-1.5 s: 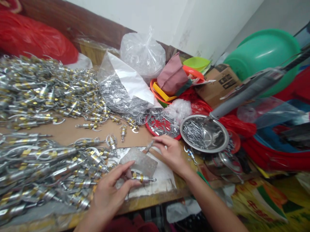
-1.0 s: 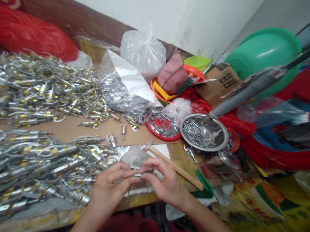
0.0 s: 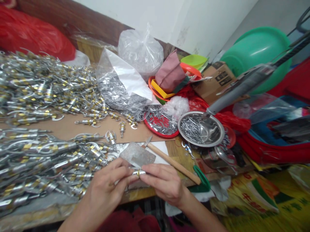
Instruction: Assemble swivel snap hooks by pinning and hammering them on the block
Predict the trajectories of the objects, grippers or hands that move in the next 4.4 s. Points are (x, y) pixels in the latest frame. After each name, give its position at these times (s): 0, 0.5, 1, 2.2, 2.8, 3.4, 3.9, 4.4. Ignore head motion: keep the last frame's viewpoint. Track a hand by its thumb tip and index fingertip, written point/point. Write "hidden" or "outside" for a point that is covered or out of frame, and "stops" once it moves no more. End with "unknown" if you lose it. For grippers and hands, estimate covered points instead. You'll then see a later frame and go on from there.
wooden-handled hammer: (170, 161) (170, 161) (170, 161) (165, 157) (170, 173) (168, 163) (171, 163) (171, 163)
silver and brass swivel snap hook: (138, 172) (137, 171) (136, 173) (134, 169) (133, 169) (85, 152) hidden hidden
silver and brass swivel snap hook: (87, 122) (87, 122) (87, 122) (87, 122) (87, 122) (87, 122) (95, 117) (101, 109)
left hand: (134, 174)/(136, 181) (135, 174)/(128, 154) (138, 174)/(124, 151) (136, 172)/(124, 149) (136, 171)/(123, 148) (83, 154)/(78, 149) (104, 118)/(104, 113) (105, 111)/(107, 109)
right hand: (151, 182)/(140, 180) (146, 155)/(144, 154) (158, 122)/(159, 119) (163, 157)/(162, 147) (176, 178)/(163, 167) (171, 164)/(169, 157) (155, 125)/(153, 121) (158, 125)/(156, 124)

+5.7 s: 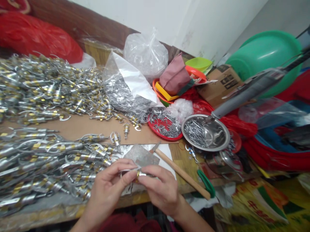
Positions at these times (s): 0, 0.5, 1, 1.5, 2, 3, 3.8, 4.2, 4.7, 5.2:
silver and brass swivel snap hook: (137, 173) (139, 178) (140, 175) (143, 177) (140, 173) (140, 174) (141, 175) (143, 176) (142, 172) (138, 166)
left hand: (133, 171)/(136, 171) (134, 173)/(137, 179) (138, 174)/(129, 155) (139, 170)/(128, 151) (138, 170)/(125, 151) (139, 172)/(126, 152) (140, 173)/(129, 153) (137, 172)/(141, 172) (136, 170)/(142, 163) (138, 171)/(139, 157)
right hand: (144, 184)/(137, 180) (149, 180)/(139, 179) (146, 176)/(141, 173) (163, 128)/(159, 127) (149, 154)/(145, 156) (172, 166)/(170, 159) (175, 174)/(172, 161) (173, 133)/(166, 128) (167, 125)/(163, 123) (142, 170)/(139, 170)

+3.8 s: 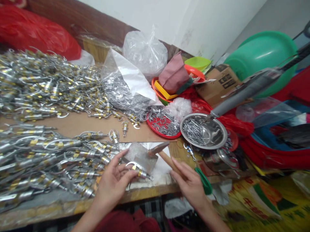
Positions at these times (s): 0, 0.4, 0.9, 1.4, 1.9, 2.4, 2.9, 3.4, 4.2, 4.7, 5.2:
silver and brass swivel snap hook: (139, 171) (141, 173) (141, 169) (136, 163) (142, 166) (142, 172) (140, 172) (140, 171) (136, 169) (140, 171) (139, 171)
left hand: (138, 170)/(127, 151) (135, 169)/(139, 168) (134, 166)/(140, 160) (136, 167)/(137, 154) (137, 168)/(140, 169) (137, 172)/(141, 172) (140, 172)/(126, 151) stops
right hand: (173, 171)/(170, 158) (172, 131)/(164, 127) (165, 123)/(162, 122) (140, 166)/(137, 167) (151, 175)/(142, 174) (148, 176)/(143, 172) (162, 124)/(160, 120) (158, 124)/(156, 123) (143, 170)/(135, 172) (157, 166)/(145, 165) (177, 171)/(173, 157)

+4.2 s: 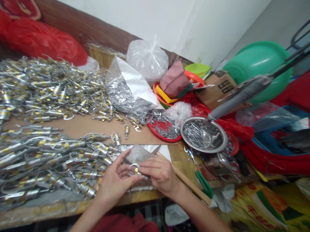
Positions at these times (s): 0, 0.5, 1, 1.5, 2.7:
wooden-handled hammer: (179, 173) (179, 173) (179, 168) (175, 183) (174, 168)
left hand: (143, 175)/(129, 151) (144, 175)/(129, 151) (144, 175)/(129, 150) (145, 175)/(128, 151) (134, 167)/(138, 169)
right hand: (144, 171)/(137, 173) (158, 168)/(147, 166) (177, 173)/(174, 159) (174, 185)/(164, 172) (153, 135)/(151, 133)

